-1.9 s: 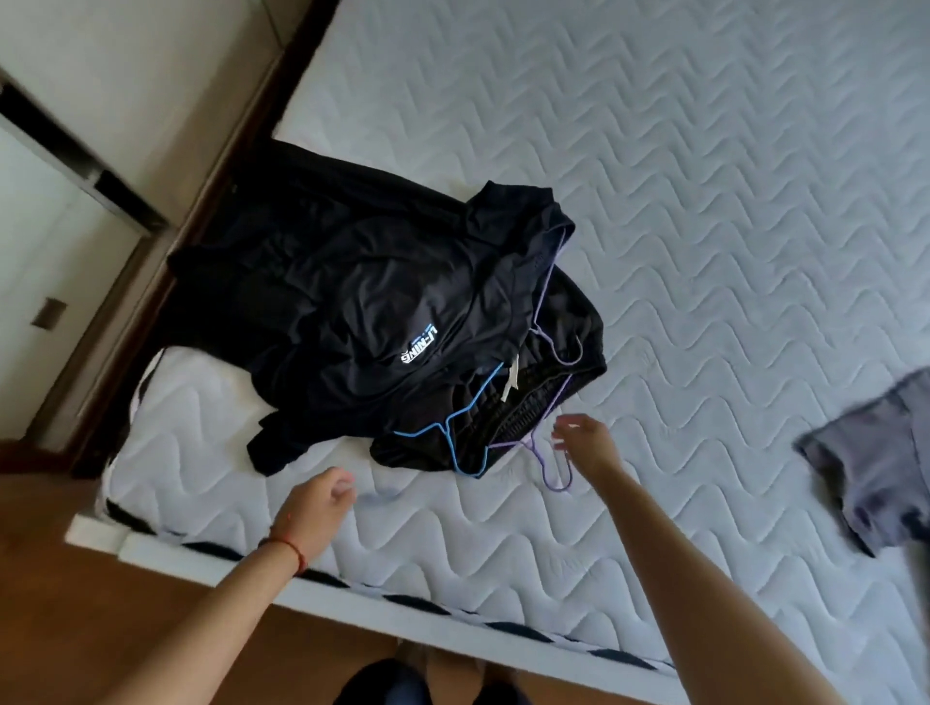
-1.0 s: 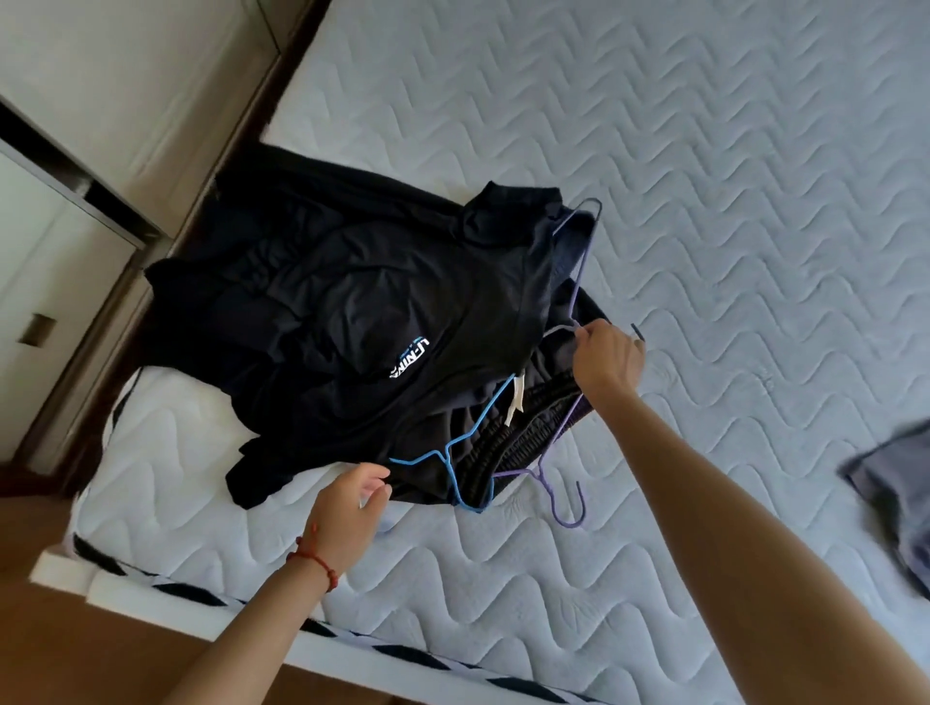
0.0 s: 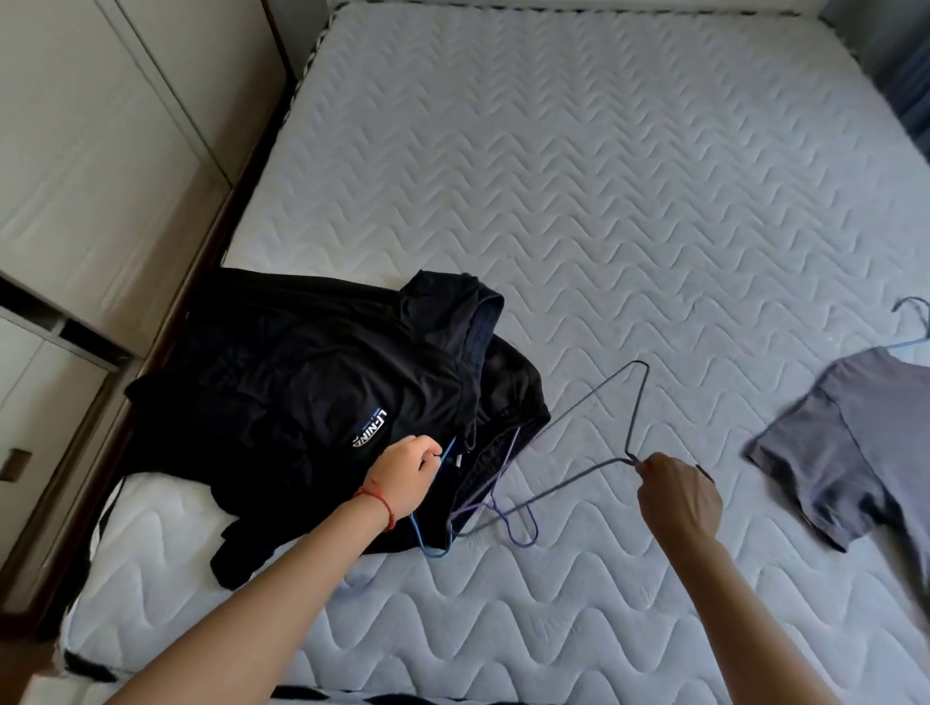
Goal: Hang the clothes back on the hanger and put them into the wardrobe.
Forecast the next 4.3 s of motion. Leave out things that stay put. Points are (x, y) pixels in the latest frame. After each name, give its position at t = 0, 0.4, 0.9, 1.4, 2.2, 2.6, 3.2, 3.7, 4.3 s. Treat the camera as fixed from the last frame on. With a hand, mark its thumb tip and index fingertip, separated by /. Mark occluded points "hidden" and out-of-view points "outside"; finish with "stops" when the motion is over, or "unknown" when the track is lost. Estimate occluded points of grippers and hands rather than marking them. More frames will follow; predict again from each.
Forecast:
dark purple wire hanger: (599, 439) (605, 478) (616, 486) (702, 430) outside outside outside outside outside
navy shorts with white print: (477, 331) (477, 331) (477, 331) (482, 343) (638, 387) (560, 335) (540, 346) (542, 351) (540, 338)
left hand: (432, 452)/(439, 449) (471, 451)/(476, 447) (454, 463)/(456, 450) (515, 324)/(513, 312) (918, 20)/outside outside unknown
right hand: (653, 465)/(652, 472) (660, 505)/(660, 516) (669, 515)/(670, 522) (782, 467)/(779, 472) outside outside outside outside outside

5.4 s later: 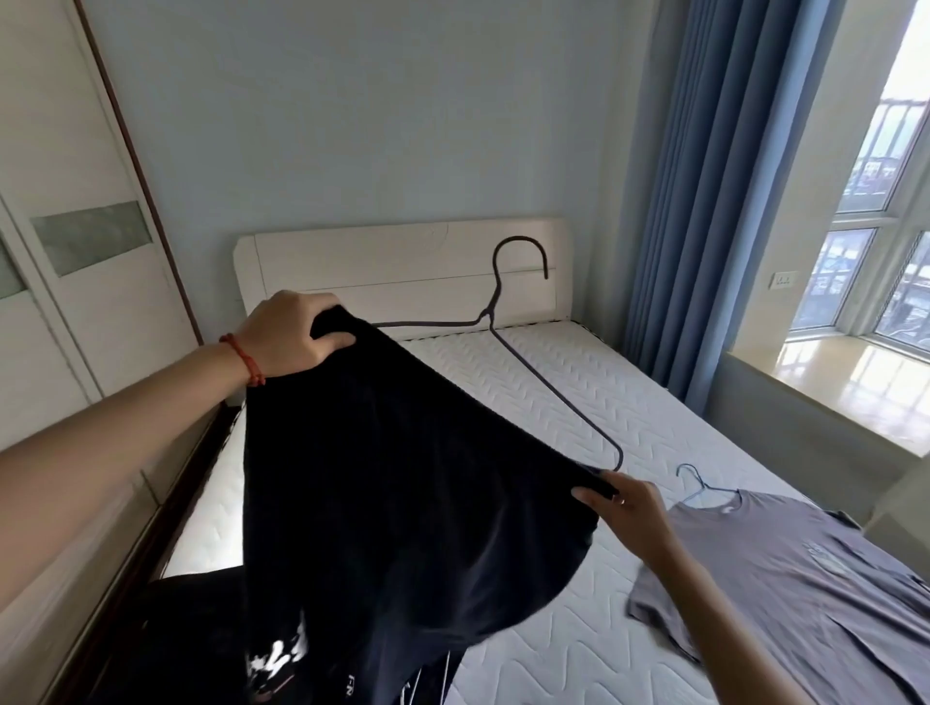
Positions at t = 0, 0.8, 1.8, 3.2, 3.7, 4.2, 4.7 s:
dark purple wire hanger: (490, 329) (532, 359) (787, 499) (632, 507) (576, 495) (584, 521) (584, 521)
navy shorts with white print: (407, 501) (443, 528) outside (742, 625) (657, 620) (659, 646) (656, 649)
left hand: (358, 337)/(345, 322) (376, 375)/(363, 376) (719, 672)/(686, 658) (605, 541)/(596, 541) (541, 519)/(532, 518) outside outside
right hand: (564, 487)/(587, 503) (625, 473)/(639, 434) outside (756, 517)/(776, 511) (660, 505)/(668, 499) outside outside

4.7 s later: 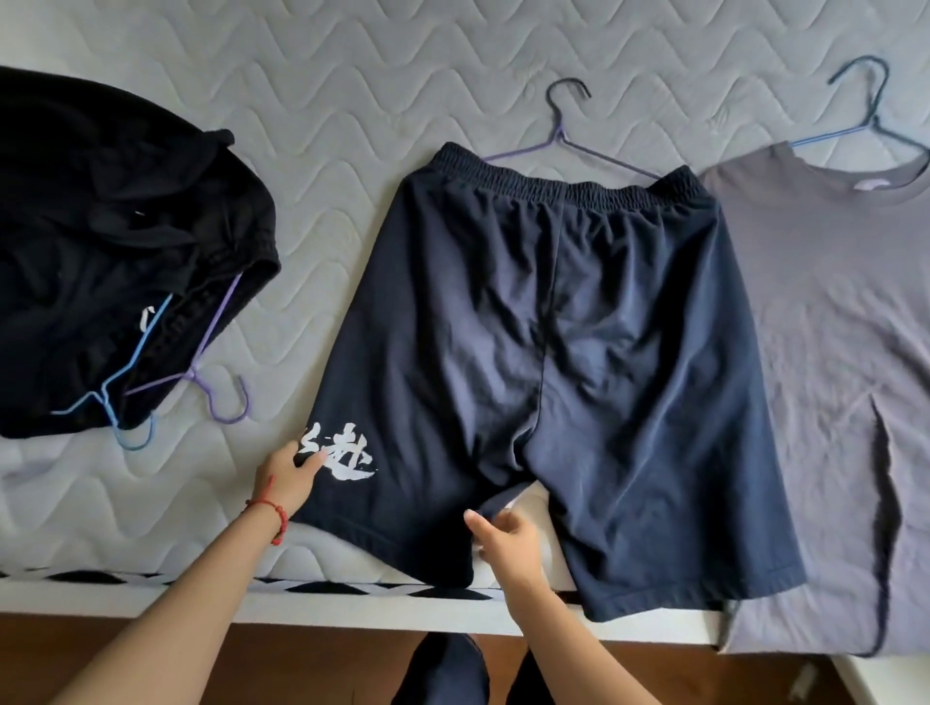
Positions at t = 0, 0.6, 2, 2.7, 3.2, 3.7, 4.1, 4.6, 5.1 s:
navy shorts with white print: (549, 371) (560, 381) (660, 370) stops
black Li-Ning T-shirt: (94, 240) (94, 240) (76, 256) outside outside outside hidden outside outside
blue wire hanger: (103, 391) (103, 391) (118, 380) outside hidden hidden hidden hidden hidden
left hand: (323, 450)/(318, 456) (315, 541)/(309, 527) (61, 444)/(30, 417) outside unknown
right hand: (469, 523)/(475, 524) (520, 568)/(514, 580) (174, 282)/(150, 275) outside unknown

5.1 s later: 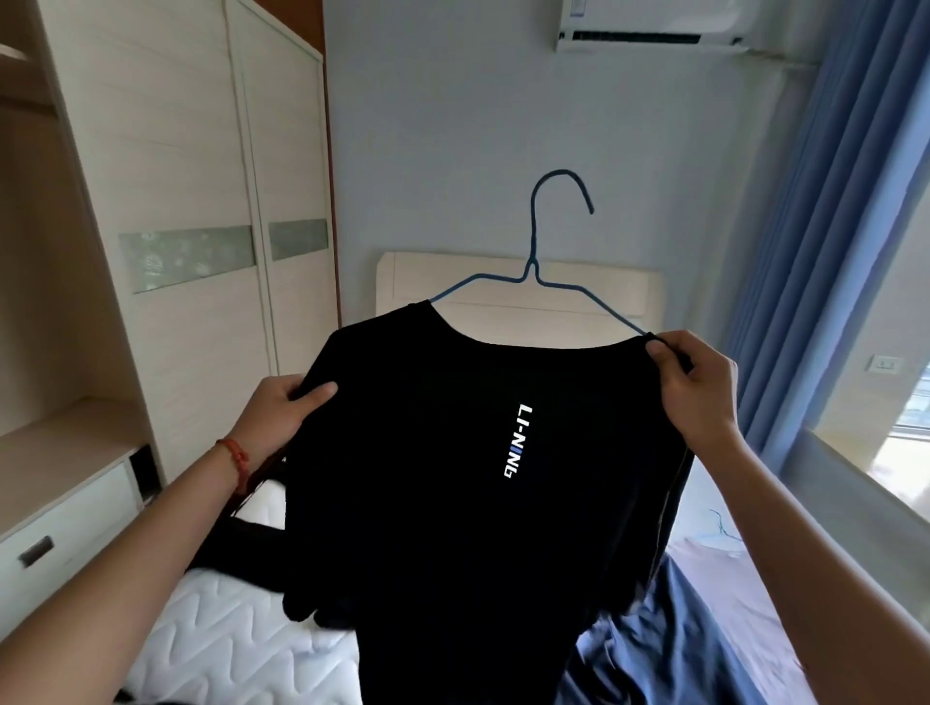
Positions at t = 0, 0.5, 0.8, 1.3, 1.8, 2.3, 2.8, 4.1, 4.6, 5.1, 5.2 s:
black Li-Ning T-shirt: (487, 501) (498, 580) (480, 540) (472, 519) (471, 560) (467, 577) stops
blue wire hanger: (532, 275) (524, 368) (500, 424) (495, 447) (480, 483) (484, 496) stops
left hand: (335, 384)/(340, 395) (364, 449)/(367, 456) (391, 471)/(395, 477) (411, 466)/(407, 475) (422, 496)/(419, 493) (490, 599)/(489, 587) (491, 592)/(485, 585) (486, 604)/(487, 585) (487, 604)/(487, 584) (487, 594)/(486, 584) (474, 569)/(475, 566)
right hand: (651, 342)/(640, 345) (625, 418)/(617, 423) (571, 451)/(567, 456) (540, 457)/(541, 463) (520, 488)/(521, 488) (564, 561)/(576, 566) (547, 546)/(551, 548) (586, 578)/(589, 584) (544, 546)/(552, 537) (500, 558)/(509, 549) (477, 561)/(485, 554)

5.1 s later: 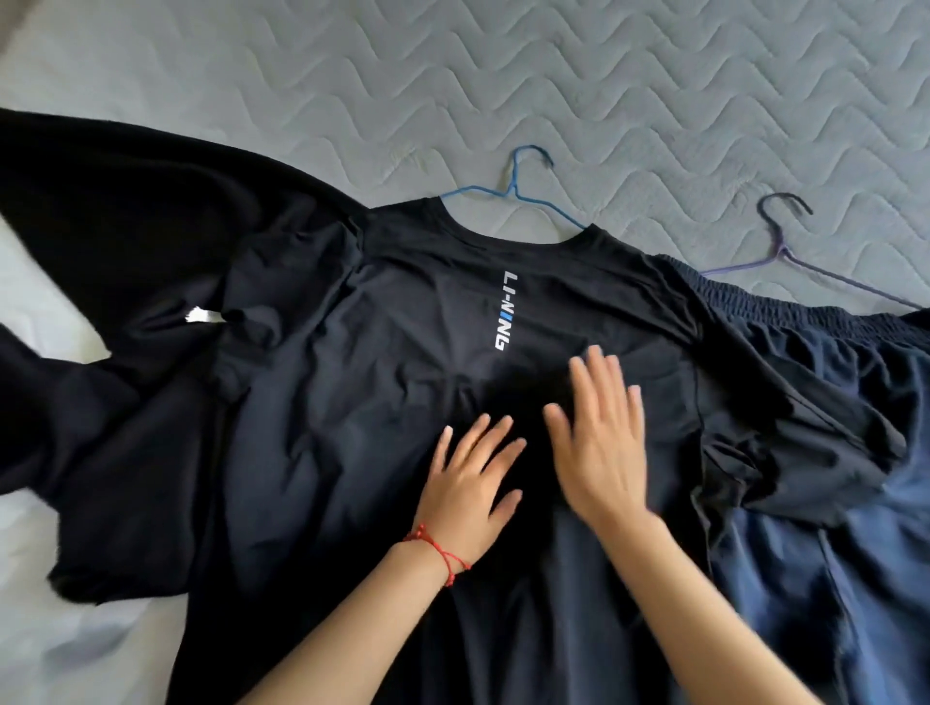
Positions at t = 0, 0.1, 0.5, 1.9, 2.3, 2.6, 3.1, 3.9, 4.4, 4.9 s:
black Li-Ning T-shirt: (465, 451) (465, 451) (465, 442) (447, 445) (476, 442) (475, 443) (480, 443) (455, 516) (472, 537) (472, 532)
left hand: (513, 482)/(510, 438) (479, 445)/(482, 424) (239, 275)/(191, 263) (144, 334)/(177, 285) (126, 268)/(130, 327) (135, 319)/(122, 300) (176, 313)/(173, 290) (325, 676)/(316, 616) (215, 694)/(173, 658) outside
right hand: (553, 402)/(578, 361) (489, 410)/(510, 372) (480, 427)/(499, 389) (483, 429)/(499, 388) (483, 429)/(500, 388) (483, 431)/(501, 388) (482, 430)/(500, 387) (547, 624)/(559, 564) outside outside

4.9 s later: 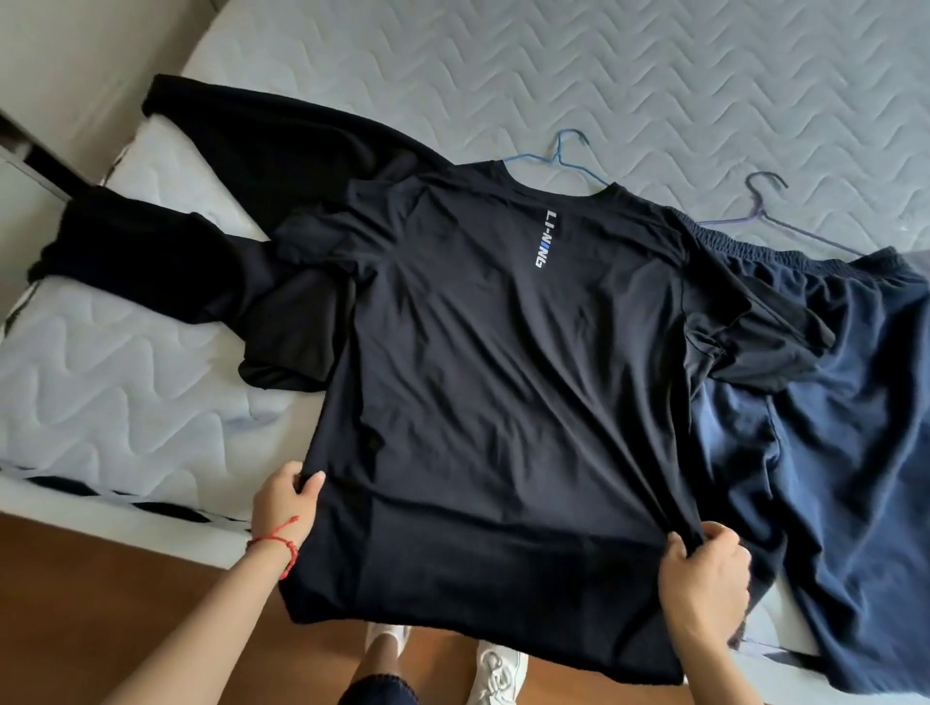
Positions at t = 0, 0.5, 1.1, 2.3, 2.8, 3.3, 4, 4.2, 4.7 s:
black Li-Ning T-shirt: (509, 400) (493, 358) stops
black drawstring trousers: (276, 283) (276, 283) (278, 282) (197, 306) (193, 303) (163, 305) outside outside hidden
light purple wire hanger: hidden hidden hidden (235, 431) (232, 428) (221, 433) outside outside hidden
left hand: (319, 471)/(310, 481) (236, 368)/(237, 369) (307, 330)/(305, 340) (75, 431)/(41, 402) (164, 453)/(169, 426) (151, 439)/(140, 457) outside outside unknown
right hand: (676, 541)/(704, 534) (389, 408)/(406, 379) (374, 349)/(403, 329) (351, 373)/(367, 347) (304, 378)/(288, 336) (272, 402)/(276, 369) outside outside unknown

